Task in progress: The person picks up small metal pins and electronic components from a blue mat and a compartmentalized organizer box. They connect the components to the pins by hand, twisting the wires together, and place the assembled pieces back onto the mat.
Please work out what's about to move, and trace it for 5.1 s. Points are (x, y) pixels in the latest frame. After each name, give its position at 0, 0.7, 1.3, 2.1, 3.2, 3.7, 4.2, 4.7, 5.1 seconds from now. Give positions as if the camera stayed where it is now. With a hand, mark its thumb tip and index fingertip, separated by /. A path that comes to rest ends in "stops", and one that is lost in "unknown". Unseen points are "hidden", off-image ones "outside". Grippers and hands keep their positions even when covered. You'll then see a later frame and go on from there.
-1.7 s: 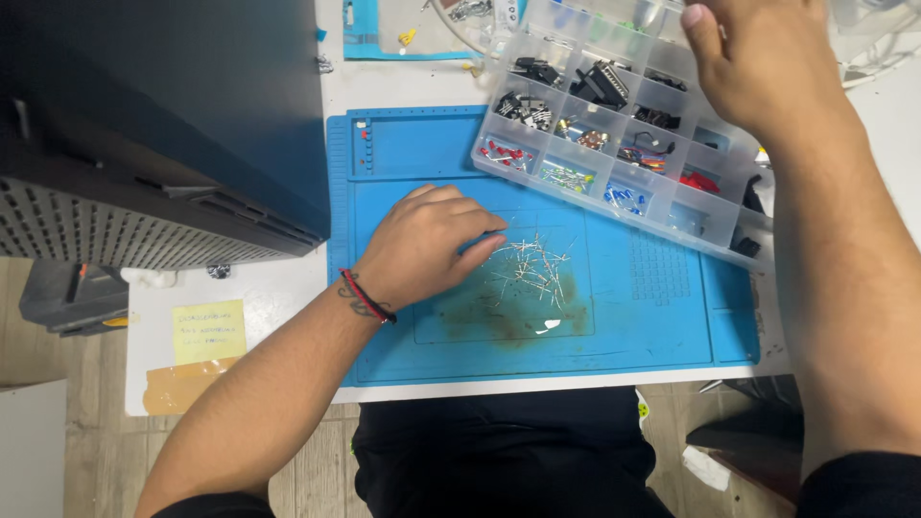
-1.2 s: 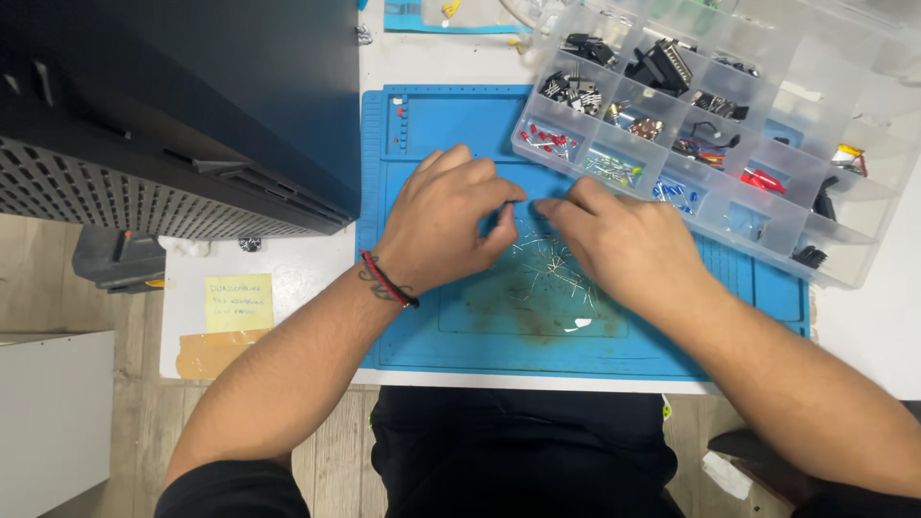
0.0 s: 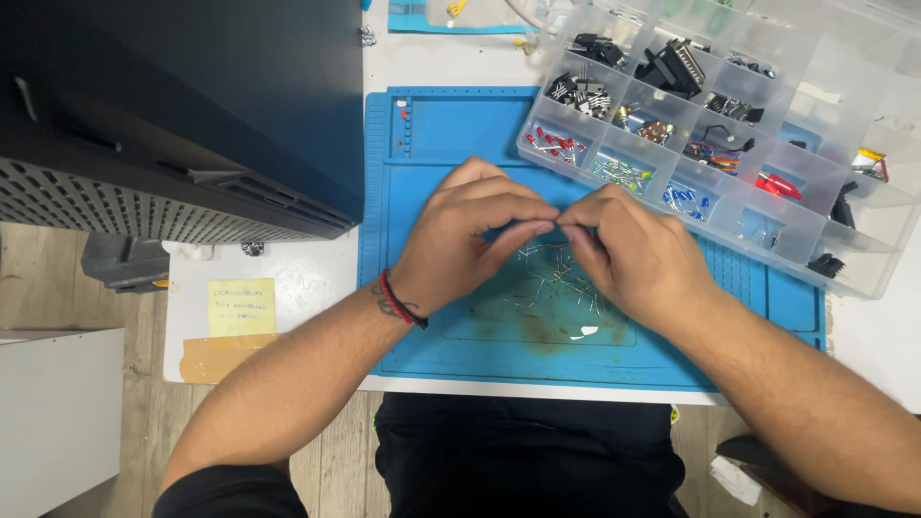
thin metal wire lead: (557, 222) (560, 225) (573, 209) (570, 215) (556, 240) (565, 234) stops
left hand: (548, 226)/(557, 218) (548, 230)/(549, 231) (503, 230)/(502, 227) (512, 258)/(502, 253) (552, 243)/(539, 242) (563, 244)/(561, 230) (558, 236)/(561, 228) stops
right hand: (569, 223)/(568, 220) (572, 225)/(571, 222) (583, 208)/(584, 207) (583, 216)/(581, 215) (563, 240)/(570, 235) (572, 231)/(574, 232) (570, 235)/(576, 232) (576, 235)/(581, 232) (581, 226)/(579, 232)

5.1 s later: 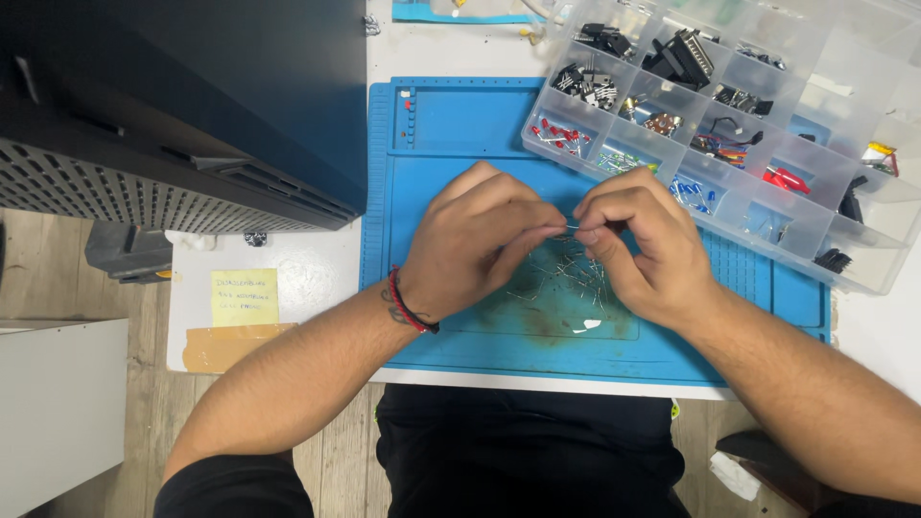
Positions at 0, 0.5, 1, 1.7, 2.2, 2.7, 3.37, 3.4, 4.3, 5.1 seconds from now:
right hand: (587, 220)/(585, 226) (581, 222)/(586, 219) (585, 218)/(589, 225) (586, 218)/(590, 226) (626, 211)/(635, 206) (577, 217)/(576, 214) (583, 216)/(581, 219) (581, 217)/(579, 220) (576, 226)/(578, 218) (575, 223)/(578, 219)

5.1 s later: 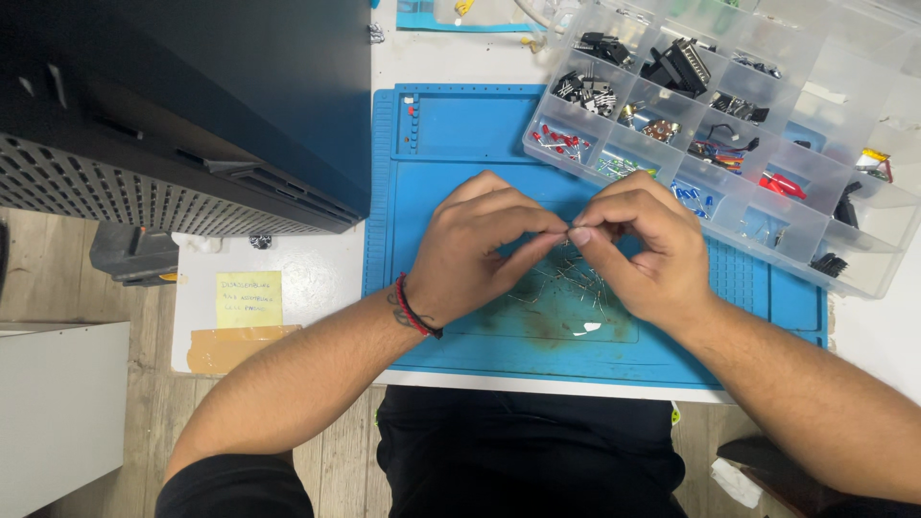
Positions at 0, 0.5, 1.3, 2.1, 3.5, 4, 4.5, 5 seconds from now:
thin metal wire lead: (568, 229) (567, 230) (568, 227) (570, 206) (566, 222) (566, 221) (584, 212) outside
left hand: (561, 234)/(568, 230) (560, 232)/(564, 233) (561, 232)/(566, 231) (552, 211)/(561, 194) (551, 229)/(565, 219) (549, 226)/(568, 214) (560, 235)/(572, 204) (562, 236)/(555, 222)
right hand: (575, 226)/(578, 222) (576, 224)/(579, 223) (574, 223)/(576, 221) (584, 209)/(588, 204) (571, 221)/(573, 218) (573, 220)/(573, 217) (591, 211)/(595, 207) outside

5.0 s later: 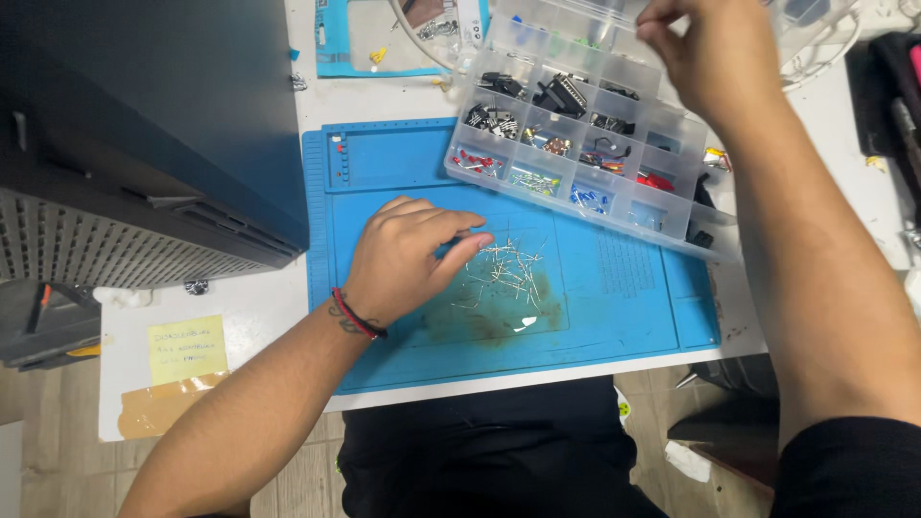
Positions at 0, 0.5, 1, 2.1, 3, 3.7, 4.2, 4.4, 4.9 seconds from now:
left hand: (487, 241)/(480, 231) (482, 233)/(476, 223) (498, 330)/(469, 285) (344, 341)/(330, 328) (326, 331)/(314, 310) (408, 336)/(394, 301) (475, 291)/(467, 233) (490, 256)/(484, 232) (466, 203)/(457, 218)
right hand: (645, 25)/(644, 28) (681, 40)/(670, 30) (739, 274)/(724, 296) (704, 295)/(697, 306) (762, 280)/(744, 299) (576, 311)/(566, 268) (522, 284)/(513, 250) (537, 285)/(535, 244) (467, 389)/(463, 307)

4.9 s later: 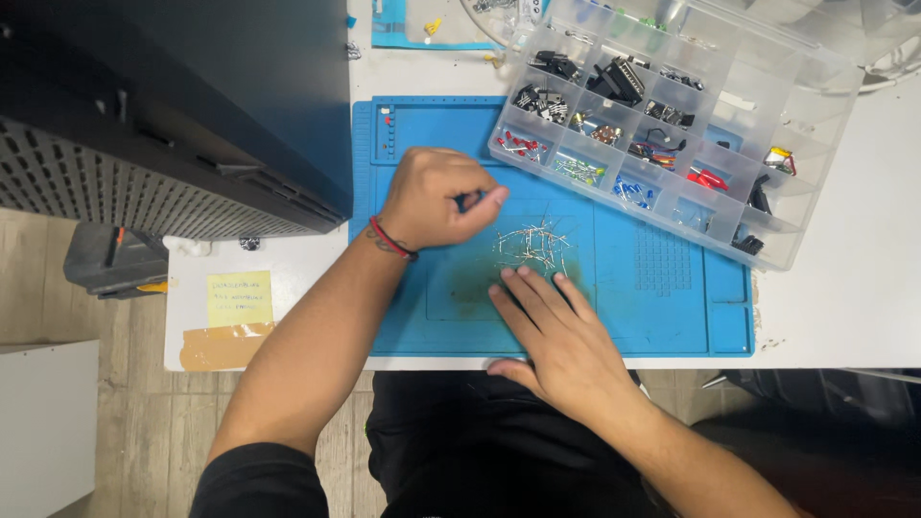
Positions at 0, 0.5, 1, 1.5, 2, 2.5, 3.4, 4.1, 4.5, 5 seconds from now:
pile of small metal pins: (530, 246) (532, 247) (515, 257) (505, 264) (517, 252) stops
left hand: (504, 190)/(494, 203) (524, 226)/(527, 216) (498, 208)/(507, 214) (501, 210)/(480, 218) (500, 205)/(466, 221) (505, 196)/(469, 215) (506, 204)/(492, 211) (478, 184)/(491, 192) (498, 194)/(496, 194) (527, 190)/(536, 184)
right hand: (486, 369)/(490, 290) (520, 339)/(548, 262) (534, 288)/(525, 227) (515, 266)/(516, 238) (484, 446)/(466, 425) (469, 406)/(472, 404) (533, 331)/(533, 319) (518, 219)/(514, 223) (509, 227)/(526, 226) (545, 201)/(553, 196)

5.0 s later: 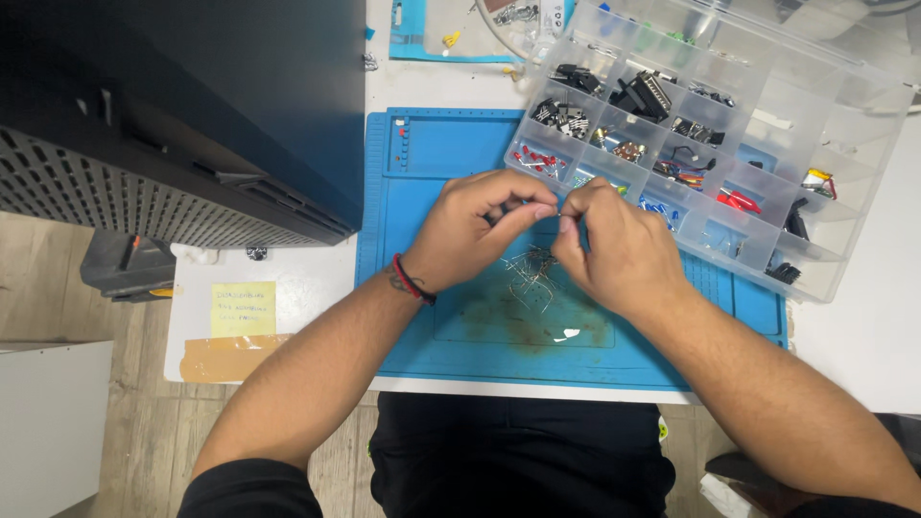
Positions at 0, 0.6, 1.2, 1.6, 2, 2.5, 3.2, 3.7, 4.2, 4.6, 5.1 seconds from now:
thin metal wire lead: (558, 211) (563, 214) (563, 211) (564, 215) (566, 216) (566, 218) (568, 220) (569, 213) (568, 210) (616, 159) (782, 40)
left hand: (545, 207)/(554, 201) (557, 214)/(558, 213) (553, 215)/(552, 209) (558, 216)/(554, 213) (559, 224)/(554, 210) (555, 219)/(550, 218) (554, 224)/(565, 217) (553, 221)/(562, 212) (552, 217)/(561, 210) (541, 202)/(548, 158) (543, 207)/(552, 193)
right hand: (564, 218)/(572, 214) (574, 211)/(574, 215) (570, 204)/(572, 200) (571, 212)/(573, 212) (570, 213)/(578, 209) (567, 214)/(576, 214) (568, 215)/(578, 214) (568, 208)/(582, 205) (573, 205)/(576, 201) (630, 156)/(632, 162) (797, 42)/(797, 38)

